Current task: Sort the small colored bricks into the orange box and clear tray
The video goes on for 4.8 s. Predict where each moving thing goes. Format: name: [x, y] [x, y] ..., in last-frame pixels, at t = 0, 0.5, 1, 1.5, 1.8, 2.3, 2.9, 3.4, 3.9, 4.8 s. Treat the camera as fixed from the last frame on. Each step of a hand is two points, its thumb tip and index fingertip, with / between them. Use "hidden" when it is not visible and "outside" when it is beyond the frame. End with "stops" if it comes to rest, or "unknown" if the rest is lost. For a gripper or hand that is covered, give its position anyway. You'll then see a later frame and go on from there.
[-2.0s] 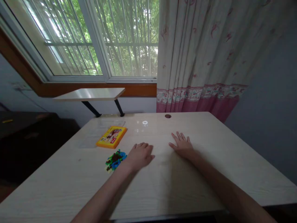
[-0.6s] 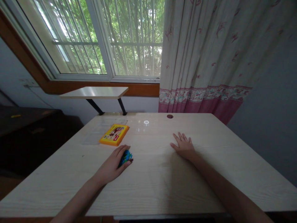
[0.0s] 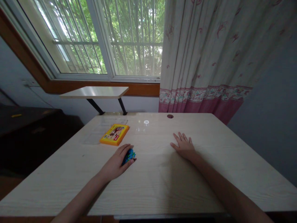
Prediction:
pile of small colored bricks: [129, 157] [125, 157] [128, 158] [133, 157] [137, 156] [147, 153] [161, 149] [169, 146] [165, 146] [168, 149]
left hand: [133, 160]/[134, 146] [119, 166]/[121, 148] [130, 166]/[130, 144] [136, 164]/[137, 144] [141, 162]/[142, 143] [151, 160]/[151, 142] [165, 156]/[165, 140] [173, 152]/[172, 134] [166, 156]/[163, 135] [171, 157]/[171, 139]

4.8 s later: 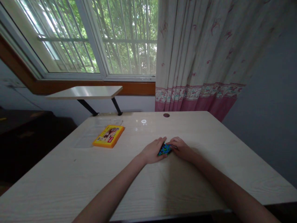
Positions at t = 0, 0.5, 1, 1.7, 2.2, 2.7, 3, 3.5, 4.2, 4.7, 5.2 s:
orange hinged box: [109, 136] [109, 136] [115, 136] [125, 137] [128, 138] [142, 133] [142, 133] [141, 133] [142, 128] stops
left hand: [167, 157]/[167, 139] [159, 149]/[161, 138] unknown
right hand: [170, 147]/[166, 145] [171, 146]/[167, 144] [171, 146]/[167, 144] [171, 147]/[167, 144] [170, 147]/[167, 144] [167, 140]/[164, 139] [153, 142]/[149, 130] [151, 138]/[147, 127] [151, 116]/[151, 113] [151, 120]/[152, 118] [153, 119]/[153, 116]

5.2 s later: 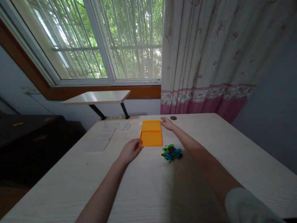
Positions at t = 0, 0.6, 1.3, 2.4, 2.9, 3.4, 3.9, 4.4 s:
pile of small colored bricks: [172, 153] [171, 154] [169, 161] [174, 161] stops
clear plastic hinged box: [98, 145] [98, 145] [98, 145] [97, 145] [97, 146] [129, 135] [172, 145] [171, 143]
left hand: [142, 146]/[141, 146] [142, 146]/[142, 143] [143, 146]/[143, 142] [112, 138]/[102, 137] [109, 144]/[99, 142] [130, 133]/[129, 128] [175, 150]/[166, 135] [169, 151]/[166, 140]
right hand: [160, 122]/[161, 119] [169, 147]/[163, 145] [171, 157]/[163, 153] [177, 149]/[169, 147] [177, 145]/[171, 146] [174, 151]/[170, 144] [173, 154]/[178, 139] [177, 151]/[179, 139]

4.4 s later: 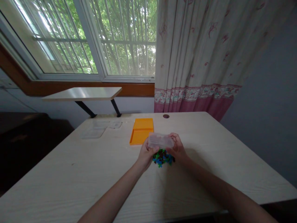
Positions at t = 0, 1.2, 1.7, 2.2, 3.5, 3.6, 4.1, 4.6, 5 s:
clear plastic hinged box: [161, 141] [162, 145] [164, 148] [165, 148] [161, 135] [161, 135] [158, 135] [158, 136] [158, 133]
left hand: [159, 148]/[157, 137] [161, 153]/[158, 139] [158, 152]/[156, 137] [160, 156]/[157, 141] [153, 144]/[155, 141] [152, 144]/[155, 141] [151, 144]/[153, 143] stops
right hand: [167, 148]/[169, 137] [176, 137]/[169, 136] [175, 134]/[170, 136] unknown

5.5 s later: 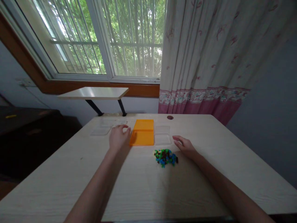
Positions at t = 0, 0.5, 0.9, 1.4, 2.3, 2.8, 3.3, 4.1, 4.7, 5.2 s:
clear plastic hinged box: [101, 131] [101, 130] [125, 128] [169, 142] [167, 147] [168, 148] [172, 153] [165, 138] [178, 135] [178, 136]
left hand: [130, 128]/[128, 128] [107, 132]/[96, 130] [128, 131]/[121, 124] [170, 150]/[162, 135] [168, 156]/[161, 140] [167, 158]/[161, 141] [167, 165]/[166, 144] [163, 148]/[157, 134] [156, 144]/[158, 142] [155, 144]/[157, 142]
right hand: [175, 141]/[172, 137] [176, 141]/[173, 136] [174, 142]/[172, 135] [170, 149]/[175, 134] [170, 155]/[166, 144] [174, 149]/[168, 143] [176, 135]/[175, 139] [171, 149]/[171, 135] [187, 142]/[185, 133] [186, 144]/[185, 134]

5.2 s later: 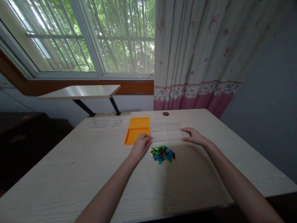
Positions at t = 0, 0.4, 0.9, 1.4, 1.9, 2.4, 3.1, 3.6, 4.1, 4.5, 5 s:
clear plastic hinged box: [99, 124] [99, 124] [99, 124] [97, 124] [94, 130] [113, 132] [162, 137] [166, 140] [162, 143] [163, 146] [165, 146]
left hand: [151, 141]/[153, 139] [152, 142]/[153, 141] [150, 138]/[149, 134] [100, 127]/[96, 119] [94, 134]/[91, 132] unknown
right hand: [182, 139]/[181, 130] [183, 140]/[180, 130] [183, 139]/[181, 130] [184, 129]/[185, 133] [184, 131]/[186, 135] [183, 132]/[186, 137] [171, 146]/[170, 134] [167, 151]/[164, 135] [167, 150]/[162, 138] [172, 144]/[164, 138] [174, 129]/[170, 134]

